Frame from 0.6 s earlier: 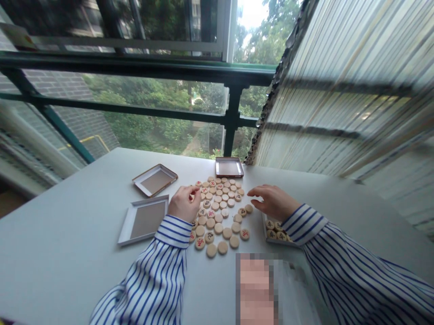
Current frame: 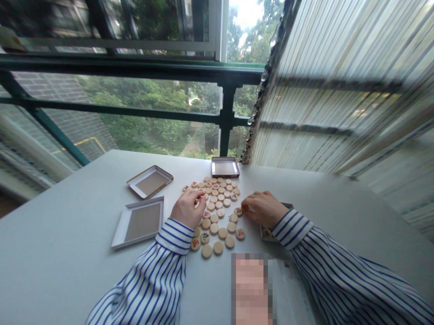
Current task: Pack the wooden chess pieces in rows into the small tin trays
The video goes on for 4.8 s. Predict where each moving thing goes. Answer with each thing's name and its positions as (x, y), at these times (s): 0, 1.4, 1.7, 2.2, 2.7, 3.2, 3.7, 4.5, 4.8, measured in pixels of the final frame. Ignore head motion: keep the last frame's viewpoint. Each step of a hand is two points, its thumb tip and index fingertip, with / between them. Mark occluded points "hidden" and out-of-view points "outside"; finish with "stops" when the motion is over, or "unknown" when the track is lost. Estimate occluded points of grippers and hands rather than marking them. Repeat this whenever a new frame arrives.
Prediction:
round wooden chess piece, dark character: (245, 209) (247, 193) (247, 193) (246, 193) (247, 197) (245, 201) stops
round wooden chess piece: (233, 218) (233, 218) (233, 218) (233, 218) (233, 218) (233, 218) (233, 217) (229, 204) (228, 202)
left hand: (205, 197)/(205, 193) (247, 198)/(246, 192) (248, 199)/(248, 191) (245, 198)/(246, 192) (236, 204)/(236, 201) (232, 211)/(232, 208) (236, 216)/(231, 213) (235, 208)/(232, 209) (230, 196)/(230, 192)
right hand: (247, 211)/(244, 211) (250, 191)/(246, 193) (251, 190)/(247, 190) (248, 198)/(243, 193) (248, 201)/(246, 197) (245, 203)/(246, 202) (246, 201)/(246, 196) (246, 199)/(245, 191) (246, 198)/(244, 191)

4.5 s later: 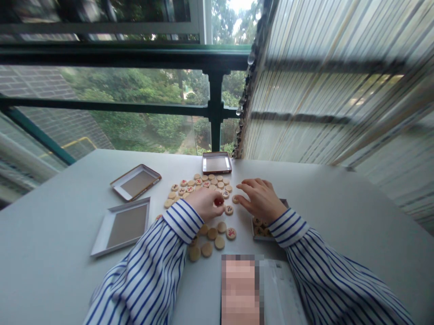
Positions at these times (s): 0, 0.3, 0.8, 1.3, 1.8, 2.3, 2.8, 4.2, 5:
left hand: (225, 207)/(222, 207) (220, 194)/(220, 189) (220, 192)/(223, 187) (224, 194)/(226, 183) (215, 189)/(217, 181) (194, 197)/(197, 191) (177, 204)/(179, 196) (188, 208)/(193, 201) (207, 218)/(205, 205)
right hand: (237, 196)/(237, 188) (237, 195)/(235, 187) (235, 195)/(231, 189) (227, 202)/(225, 194) (225, 208)/(221, 206) (223, 213)/(224, 214) (224, 216)/(223, 216) (209, 215)/(213, 215) (208, 210)/(206, 212)

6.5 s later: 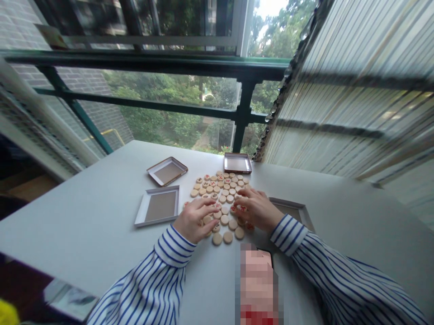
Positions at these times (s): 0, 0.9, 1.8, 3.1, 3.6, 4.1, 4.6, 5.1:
round wooden chess piece, red character: (217, 239) (218, 239) (211, 221) (218, 240) stops
round wooden chess piece, black character: hidden hidden hidden (207, 220) (207, 220) (206, 220) (206, 221) (205, 209)
left hand: (217, 220)/(220, 211) (218, 244)/(219, 233) (209, 225)/(211, 219) (193, 211)/(194, 207) (197, 203)/(201, 201) (194, 203)/(199, 201) (194, 203)/(198, 200) (204, 216)/(205, 204)
right hand: (234, 212)/(234, 207) (237, 211)/(233, 201) (233, 221)/(225, 211) (218, 240)/(222, 239) (216, 228)/(218, 227) (207, 222)/(212, 223) (206, 223)/(212, 224) (208, 208)/(206, 214)

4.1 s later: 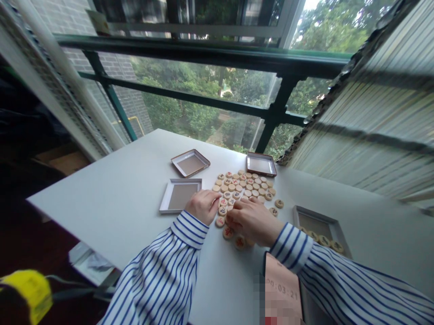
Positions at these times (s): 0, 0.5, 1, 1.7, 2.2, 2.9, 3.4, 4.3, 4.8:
round wooden chess piece, black character: (229, 218) (229, 219) (232, 208) (228, 215) (227, 219) (227, 220) (227, 220) (221, 210) (222, 210)
left hand: (218, 199)/(222, 198) (218, 199)/(223, 197) (230, 214)/(232, 202) (229, 220)/(229, 210) (227, 224)/(228, 214) (226, 226)/(226, 217) (227, 227)/(229, 215) (231, 211)/(230, 204) (230, 213)/(229, 206)
right hand: (231, 221)/(234, 223) (229, 221)/(234, 223) (235, 206)/(231, 213) (239, 206)/(236, 207) (236, 210)/(236, 211) (232, 213)/(234, 214) (232, 212)/(236, 214) (233, 204)/(231, 213) (254, 199)/(249, 203)

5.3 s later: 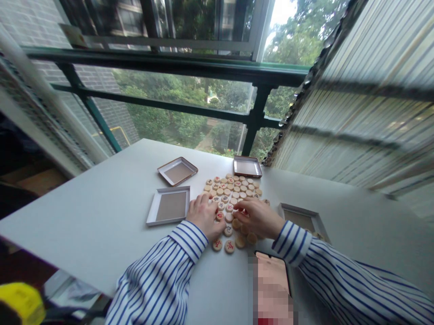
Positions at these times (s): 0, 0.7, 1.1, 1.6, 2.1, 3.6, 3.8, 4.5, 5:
round wooden chess piece, red character: (229, 217) (230, 214) (229, 213) (230, 208) (229, 213) (227, 217) hidden hidden hidden
round wooden chess piece, red character: hidden hidden hidden hidden hidden (237, 213) (237, 206) (244, 201) (238, 205)
left hand: (221, 217)/(218, 212) (221, 215)/(219, 209) (219, 213)/(221, 206) (231, 216)/(229, 206) (229, 218)/(229, 209) (230, 220)/(228, 211) (230, 215)/(228, 206) (245, 208)/(245, 201) (238, 211)/(240, 203)
right hand: (236, 213)/(234, 213) (228, 218)/(232, 217) (229, 213)/(234, 218) (231, 208)/(230, 216) (239, 207)/(236, 209) (239, 214)/(238, 213) (240, 209)/(238, 212) (248, 199)/(243, 204) (256, 196)/(250, 197)

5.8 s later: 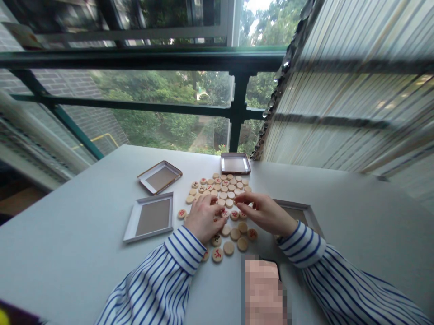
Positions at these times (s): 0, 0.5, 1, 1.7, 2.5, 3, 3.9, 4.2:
round wooden chess piece, black character: (226, 230) (226, 230) (225, 228) (229, 212) (226, 223) (225, 226) stops
left hand: (226, 217)/(225, 211) (222, 208)/(225, 205) (211, 204)/(216, 199) (228, 220)/(229, 206) (228, 227)/(227, 218) (228, 230)/(227, 220) (212, 202)/(216, 197) (212, 201)/(216, 197)
right hand: (238, 205)/(233, 204) (235, 223)/(231, 220) (226, 231)/(227, 229) (232, 210)/(230, 212) (248, 200)/(243, 200) (256, 194)/(252, 193) (231, 206)/(231, 206) (231, 204)/(232, 204)

